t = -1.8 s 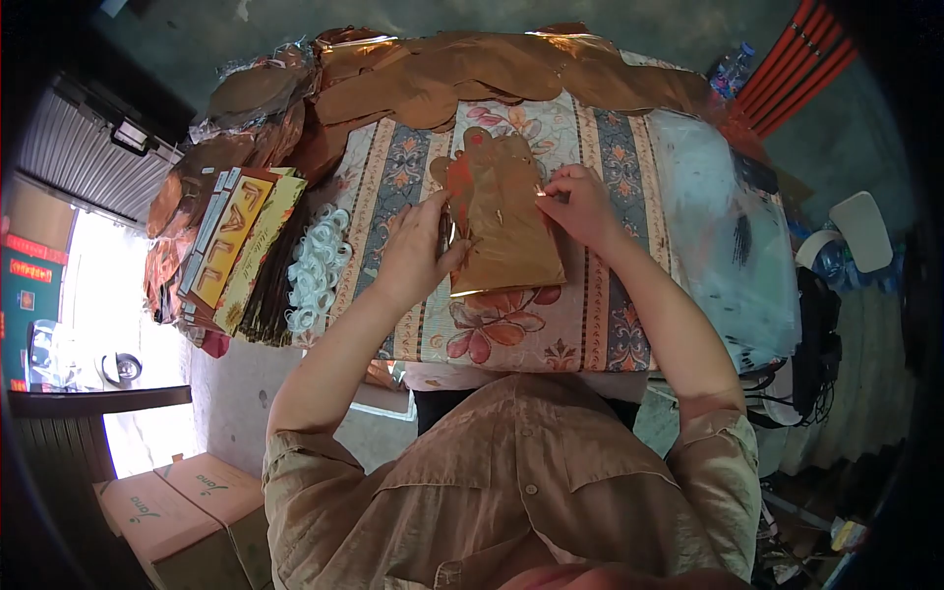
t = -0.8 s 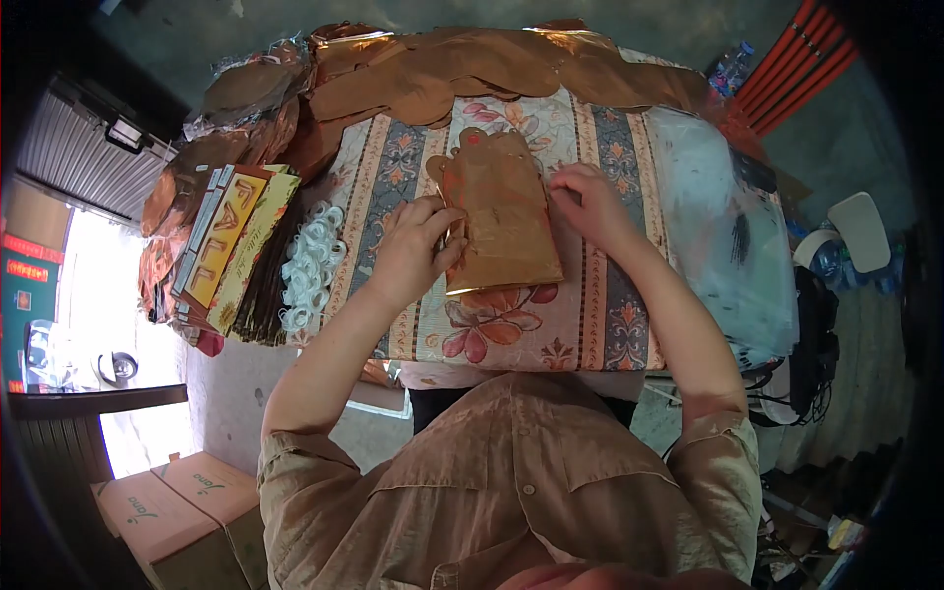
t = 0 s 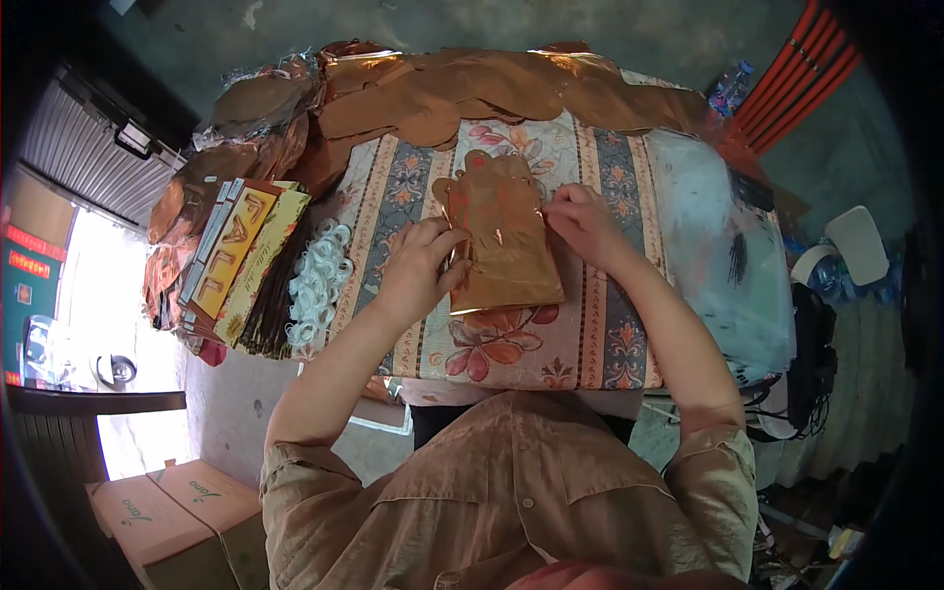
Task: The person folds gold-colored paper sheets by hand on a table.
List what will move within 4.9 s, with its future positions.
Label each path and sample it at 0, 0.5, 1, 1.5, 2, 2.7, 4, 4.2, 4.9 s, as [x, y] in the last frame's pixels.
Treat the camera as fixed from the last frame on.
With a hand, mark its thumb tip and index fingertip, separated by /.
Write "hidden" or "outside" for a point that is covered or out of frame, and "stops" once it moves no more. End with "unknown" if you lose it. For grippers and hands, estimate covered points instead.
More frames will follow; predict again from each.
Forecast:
left hand: [459, 267]/[462, 237] [459, 265]/[455, 221] [459, 266]/[459, 237] [463, 268]/[468, 240] [464, 267]/[467, 241] [455, 258]/[447, 220] [457, 357]/[472, 317] [454, 358]/[469, 318] [462, 307]/[471, 279]
right hand: [549, 224]/[546, 211] [533, 219]/[543, 210] [537, 218]/[539, 189] [539, 215]/[543, 206] [510, 262]/[505, 209] [505, 272]/[499, 216] [503, 271]/[499, 215] unknown

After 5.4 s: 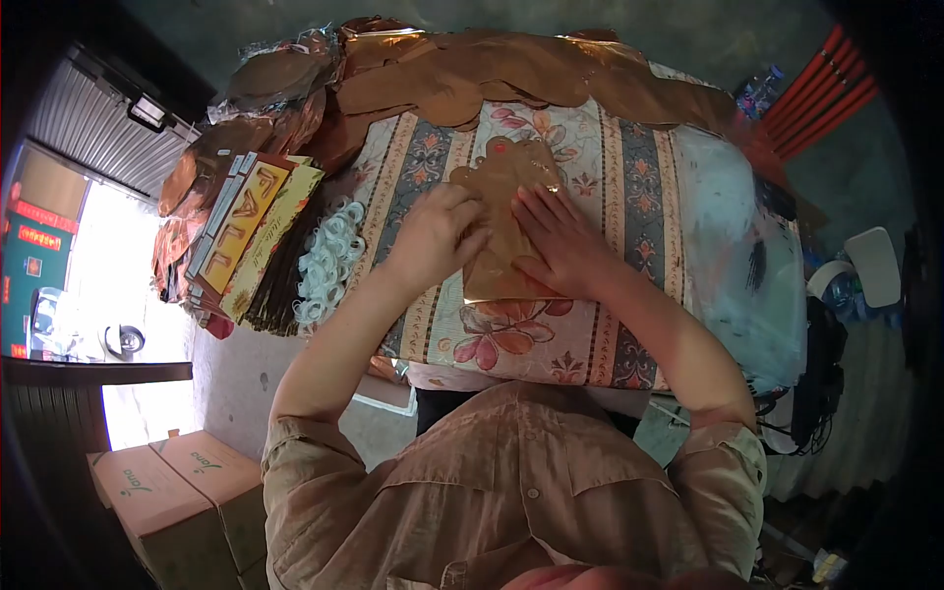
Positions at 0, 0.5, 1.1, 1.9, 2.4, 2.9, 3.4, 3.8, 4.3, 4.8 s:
left hand: [481, 234]/[483, 213] [495, 265]/[501, 233] [491, 262]/[497, 236] [494, 263]/[498, 235] [492, 261]/[499, 233] [495, 264]/[499, 237] [496, 263]/[499, 238] [496, 264]/[499, 239] [487, 251]/[491, 228] [455, 197]/[452, 196]
right hand: [519, 261]/[519, 200] [527, 246]/[525, 194] [589, 235]/[576, 210] [574, 229]/[566, 208] [549, 200]/[560, 200] [549, 204]/[567, 200] [555, 207]/[567, 202] [553, 191]/[558, 181] [516, 241]/[524, 184] [516, 240]/[524, 184]

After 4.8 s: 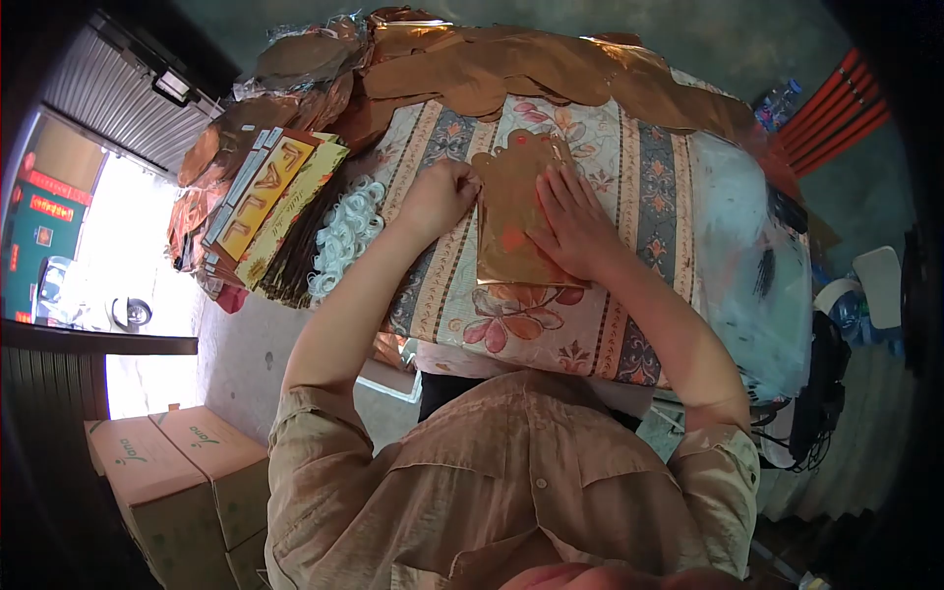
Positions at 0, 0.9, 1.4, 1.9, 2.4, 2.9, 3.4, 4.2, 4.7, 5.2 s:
gold foil sheet: [524, 209] [524, 212] [528, 210] [536, 210] [526, 231] [528, 237] [528, 248] [530, 278] [534, 276] [525, 281]
left hand: [475, 184]/[472, 183] [490, 192]/[472, 187] [496, 181]/[485, 180] [487, 193]/[485, 187] [478, 216]/[478, 208] [481, 227]/[479, 218] [484, 224]/[479, 218] [495, 310]/[510, 276] [496, 313]/[505, 283] [492, 319]/[508, 282]
right hand: [531, 229]/[542, 176] [531, 229]/[542, 176] [531, 229]/[543, 176] [553, 208]/[550, 167] [561, 209]/[559, 209] [566, 219]/[563, 214] [567, 224]/[558, 213] [575, 248]/[567, 237] [578, 242]/[568, 207] [548, 280]/[543, 230]

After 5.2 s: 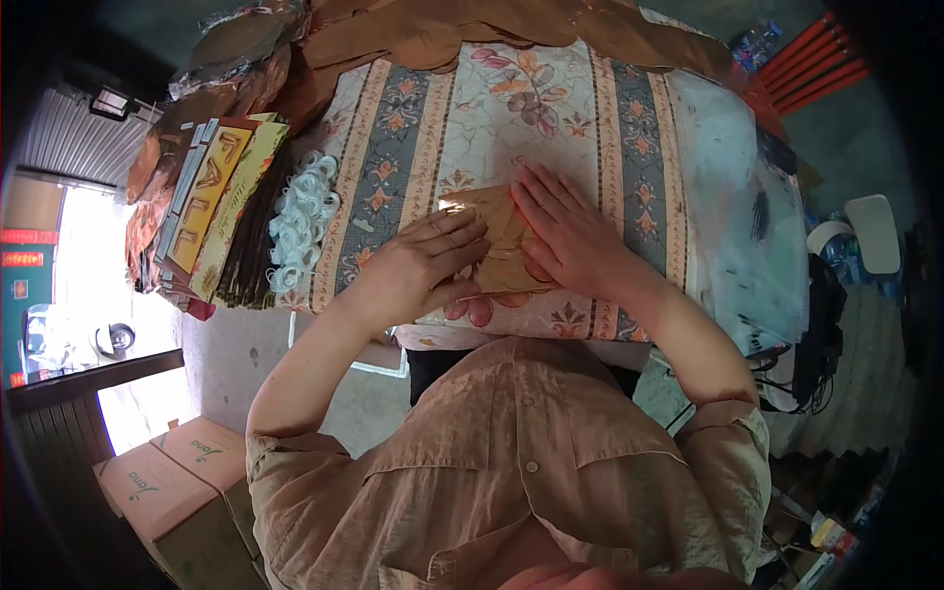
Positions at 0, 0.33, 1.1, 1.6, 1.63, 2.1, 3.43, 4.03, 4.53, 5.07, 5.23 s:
left hand: [473, 290]/[485, 247] [467, 307]/[486, 250] [413, 238]/[429, 219] [425, 240]/[448, 220] [425, 243]/[447, 222] [437, 243]/[451, 232] [441, 256]/[453, 235] [441, 242]/[459, 226] [457, 251]/[465, 237] [462, 261]/[458, 241] [458, 268]/[459, 246]
right hand: [529, 239]/[518, 184] [534, 238]/[518, 183] [500, 250]/[497, 187] stops

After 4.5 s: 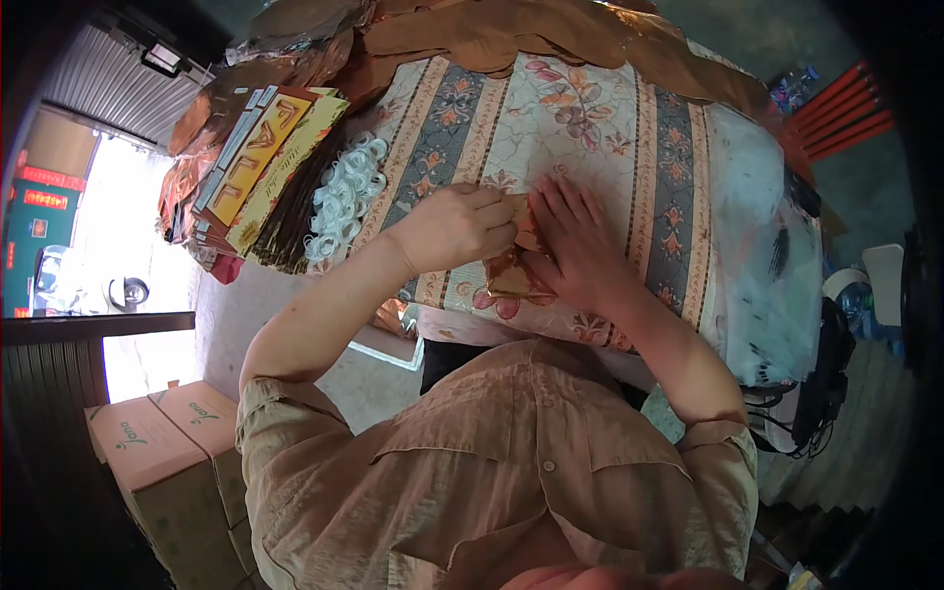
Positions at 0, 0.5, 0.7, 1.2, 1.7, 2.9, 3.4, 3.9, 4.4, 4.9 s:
gold foil sheet: [527, 248] [526, 247] [526, 247] [521, 246] [519, 247] [523, 247] [523, 246] [524, 248] [521, 308] [542, 245]
left hand: [493, 244]/[503, 232] [497, 255]/[495, 234] [492, 261]/[496, 239] [479, 277]/[493, 248] [460, 262]/[475, 237] [473, 245]/[495, 231] [471, 274]/[493, 231] [480, 303]/[500, 241] [477, 332]/[495, 296] [467, 264]/[471, 257]
right hand: [529, 252]/[539, 192] [530, 252]/[537, 189] [530, 252]/[537, 190] [527, 256]/[524, 196] [524, 259]/[512, 206] [524, 261]/[514, 203] [522, 264]/[513, 204] [521, 268]/[514, 205] [514, 330]/[511, 253] [659, 182]/[595, 180]

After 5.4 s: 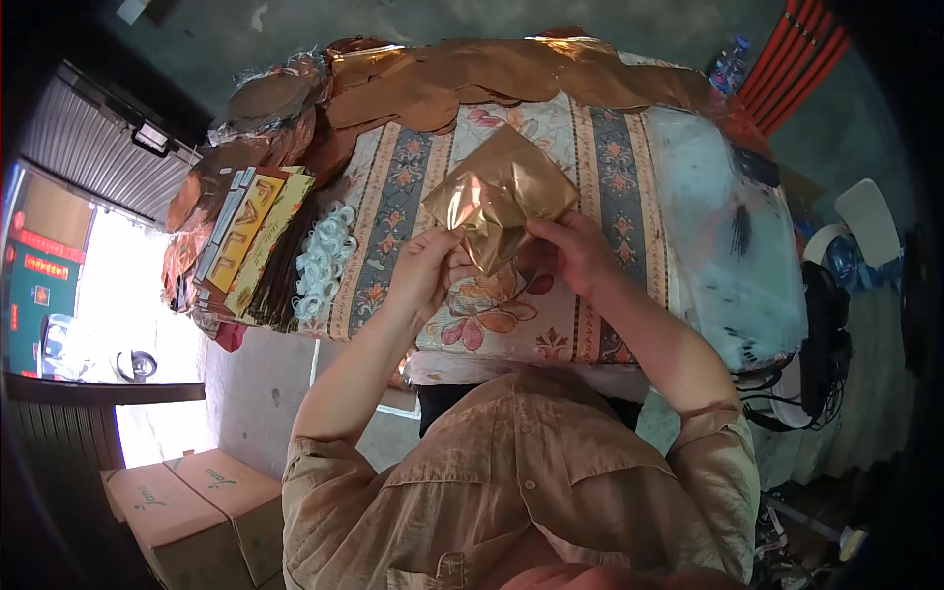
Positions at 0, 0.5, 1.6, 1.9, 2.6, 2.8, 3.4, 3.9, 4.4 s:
gold foil sheet: [500, 198] [504, 191] [525, 184] [522, 186] [524, 184] [540, 172] [575, 173] [590, 191] [589, 175]
yellow FALL printed card: [252, 239] [252, 239] [244, 222] [234, 219] [226, 201] [182, 184] [490, 271] [499, 273] [499, 273]
small white ribbon coil: hidden hidden hidden hidden hidden hidden hidden [318, 282] [498, 253]
left hand: [453, 228]/[459, 241] [467, 234]/[470, 236] [271, 239]/[260, 243] [252, 245]/[245, 245] [240, 225]/[237, 227] [162, 222]/[160, 216] [399, 265]/[384, 268] [320, 276]/[314, 276] [481, 255]/[479, 244]
right hand: [530, 222]/[524, 221] [535, 220]/[528, 214] [548, 217]/[546, 200] [546, 218]/[545, 206] [547, 217]/[545, 207] [559, 210]/[557, 197] [603, 212]/[601, 201] [615, 231]/[613, 219] [623, 215]/[623, 205]

